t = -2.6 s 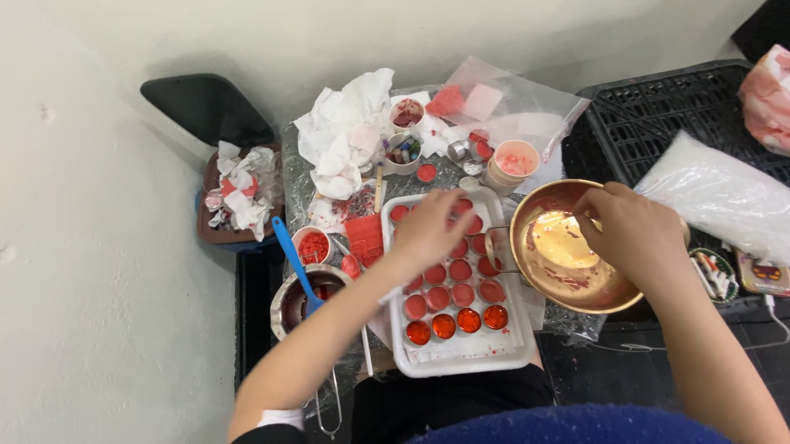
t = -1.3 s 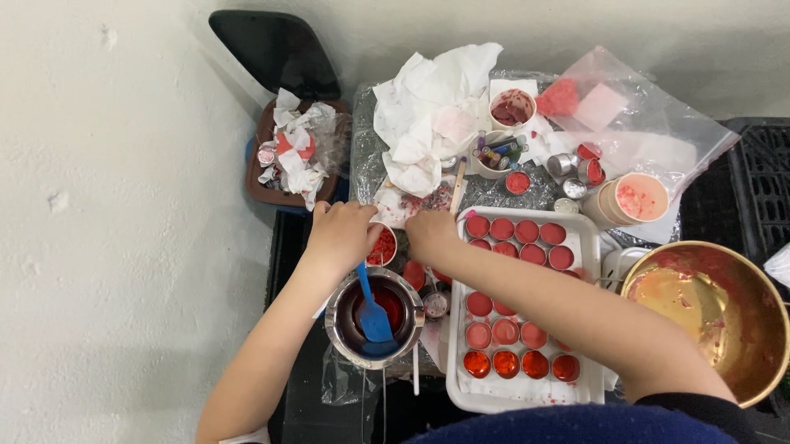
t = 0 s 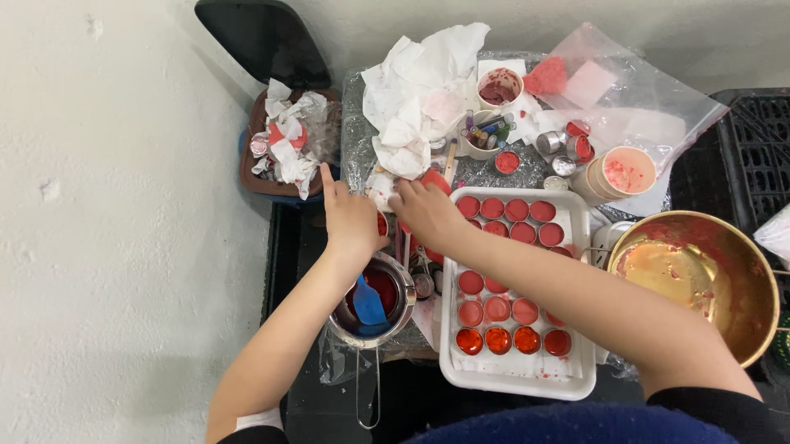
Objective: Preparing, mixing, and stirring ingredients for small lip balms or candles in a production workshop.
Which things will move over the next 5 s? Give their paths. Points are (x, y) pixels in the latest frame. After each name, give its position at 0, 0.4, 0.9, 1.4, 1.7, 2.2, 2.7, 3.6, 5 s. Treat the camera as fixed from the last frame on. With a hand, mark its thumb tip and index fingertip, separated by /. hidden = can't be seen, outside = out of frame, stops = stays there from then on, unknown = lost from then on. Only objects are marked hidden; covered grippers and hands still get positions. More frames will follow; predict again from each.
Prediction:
paper cup of red wax shavings: (377, 224) (378, 222) (378, 225) (377, 223) (376, 222) (378, 224) (378, 223) (358, 228) (358, 228)
left hand: (380, 245)/(352, 218) (380, 239)/(356, 211) (378, 245)/(355, 221) (377, 240)/(355, 220) (379, 242)/(354, 219) (385, 239)/(357, 218) (384, 239)/(356, 218) (316, 241)/(319, 238) (337, 262)/(332, 250)
right hand: (415, 215)/(400, 201) (418, 251)/(415, 246) (410, 244)/(410, 239) (408, 255)/(407, 233) (404, 239)/(400, 229) (408, 243)/(406, 230) (408, 250)/(406, 235) (407, 243)/(404, 241) (331, 258)/(314, 251)

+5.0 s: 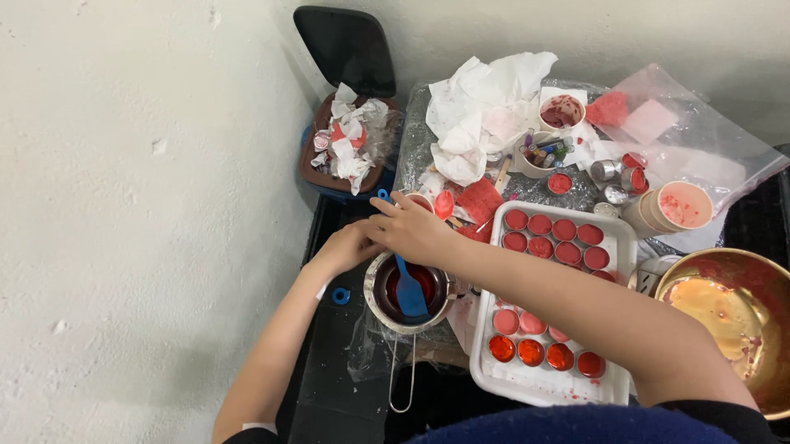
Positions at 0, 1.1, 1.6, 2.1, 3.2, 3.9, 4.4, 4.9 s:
gold pot with two handles: (733, 328) (733, 328) (719, 325) (704, 327) (722, 322) (719, 319) (725, 319) (727, 328)
small metal scraper: hidden hidden (736, 303) hidden (687, 262) (662, 268) (693, 265) (679, 268)
left hand: (383, 248)/(380, 237) (539, 217)/(538, 185) (658, 264)/(672, 236) (654, 267)/(637, 249) (637, 268)/(646, 243) (636, 267)/(643, 239) (640, 267)/(648, 239) (643, 272)/(659, 244)
right hand: (385, 240)/(371, 231) (526, 206)/(517, 184) (755, 317)/(778, 319) (752, 321)/(758, 323) (709, 270)/(702, 270) (678, 276)/(676, 274) (711, 272)/(706, 272) (687, 281)/(687, 277)

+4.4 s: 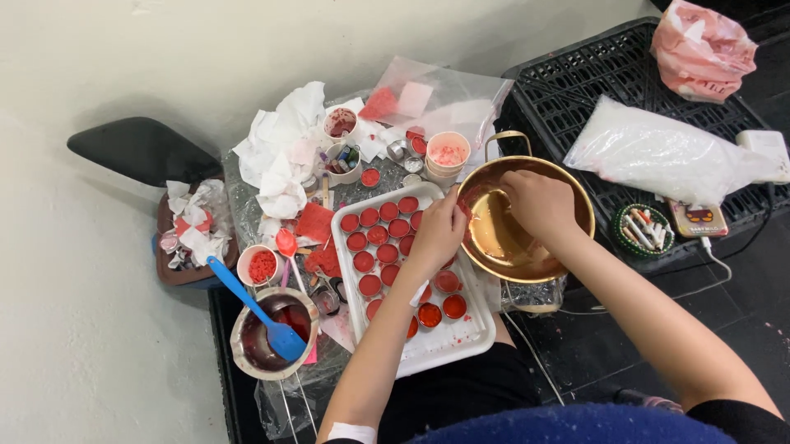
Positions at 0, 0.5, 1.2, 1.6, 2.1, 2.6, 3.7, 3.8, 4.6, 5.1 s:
gold pot with two handles: (525, 218) (526, 225) (525, 224) (525, 227) (523, 227) (525, 227) (525, 225) (525, 224) (524, 227) (505, 219)
small metal scraper: (494, 187) (486, 196) (474, 207) (484, 206) (477, 217) (475, 228) (548, 192) stops
left hand: (460, 210)/(457, 185) (462, 214)/(463, 185) (460, 211)/(458, 187) (460, 212)/(461, 189) (460, 210)/(460, 187) (461, 206)/(461, 184) (464, 223)/(440, 209) (476, 250)/(445, 234) (474, 258)/(467, 266) (443, 253)/(455, 254)
right hand: (506, 186)/(506, 187) (495, 203)/(496, 199) (485, 209)/(485, 204) (491, 206)/(495, 202) (488, 218)/(482, 211) (484, 226)/(484, 222) (545, 210)/(554, 198) (546, 206)/(553, 198) (537, 208)/(535, 199) (533, 211)/(545, 196)

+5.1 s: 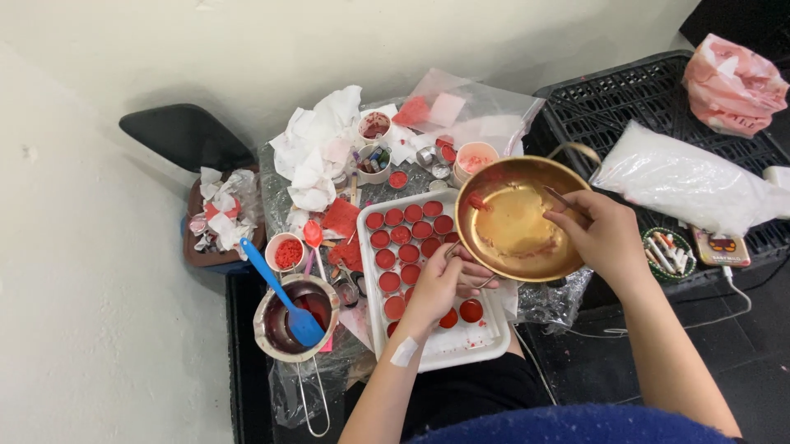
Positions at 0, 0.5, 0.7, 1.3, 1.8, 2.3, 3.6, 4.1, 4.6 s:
gold pot with two handles: (523, 220) (414, 248) (373, 249) (401, 274) (422, 273) (421, 274) (198, 335) (293, 298) (358, 294)
small metal scraper: (562, 201) (455, 239) (411, 239) (403, 244) (379, 259) (378, 262) (313, 277) (320, 257) (348, 240)
left hand: (457, 252)/(469, 254) (370, 309)/(383, 297) (339, 318)/(354, 303) (338, 333)/(359, 326) (362, 329)/(383, 328) (362, 331)/(382, 327) (154, 437)/(179, 415) (240, 376)/(264, 365) (282, 347)/(300, 342)
right hand: (549, 217)/(561, 203) (442, 244)/(445, 233) (411, 244)/(416, 234) (420, 250)/(418, 241) (374, 263)/(390, 236) (371, 264)/(381, 234) (307, 287)/(313, 274) (339, 261)/(326, 250) (366, 240)/(365, 235)

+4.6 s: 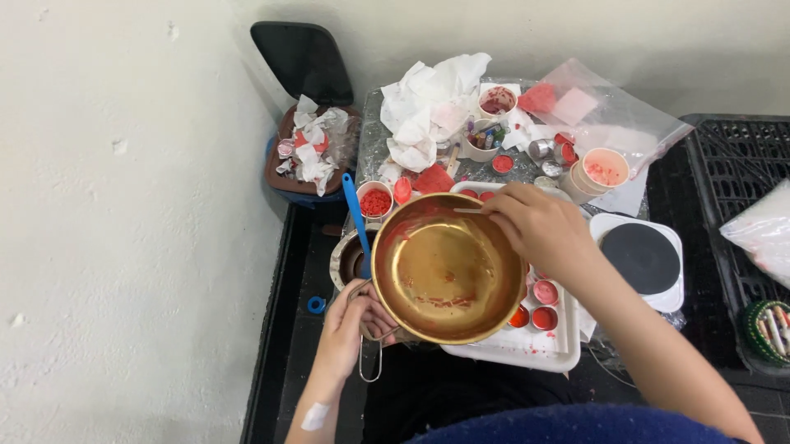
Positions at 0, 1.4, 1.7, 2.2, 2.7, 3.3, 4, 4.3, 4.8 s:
gold pot with two handles: (449, 268) (608, 253) (618, 246) (627, 236) (633, 237) (632, 241) (633, 233) (637, 233) (630, 236)
small metal scraper: (472, 211) (694, 233) (688, 235) (684, 234) (678, 245) (676, 251) (681, 236) (679, 241) (685, 228)
left hand: (363, 294)/(380, 296) (610, 177)/(579, 168) (627, 161)/(612, 162) (663, 157)/(651, 148) (678, 163)/(664, 140) (683, 161)/(667, 141) (694, 154)/(677, 136) stops
right hand: (491, 217)/(490, 211) (721, 248)/(699, 236) (726, 248)/(701, 236) (716, 246)/(698, 235) (711, 261)/(688, 246) (709, 271)/(682, 255) (722, 261)/(696, 242) (716, 262)/(691, 244) (721, 254)/(699, 230)

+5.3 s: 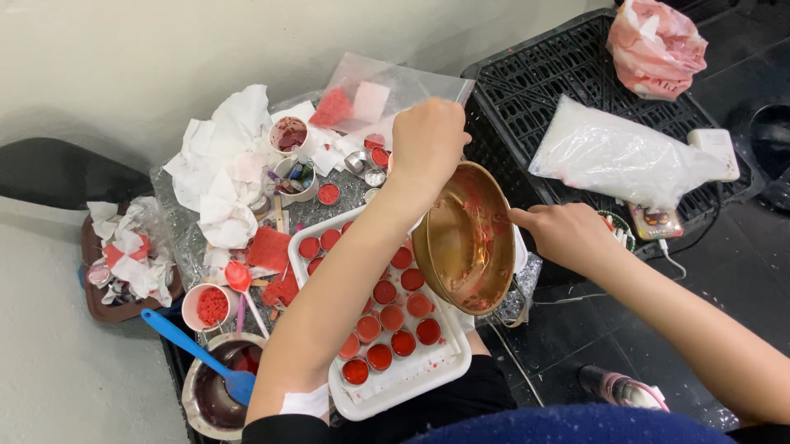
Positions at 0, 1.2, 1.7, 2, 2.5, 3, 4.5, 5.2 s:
small metal scraper: (504, 217) (509, 208) (509, 226) (499, 203) (498, 239) (501, 221) (502, 245) (498, 239)
left hand: (466, 139)/(447, 130) (474, 139)/(453, 132) (469, 137)/(444, 132) (468, 141)/(442, 135) (470, 137)/(445, 136) (475, 140)/(450, 140) (476, 138)/(451, 143) (438, 126)/(414, 142)
right hand: (537, 230)/(507, 213) (546, 219)/(519, 204) (535, 230)/(525, 224) (529, 213)/(510, 203) (526, 239)/(506, 232) (537, 235)/(515, 215) (519, 249)/(516, 243) (514, 249)/(514, 238)

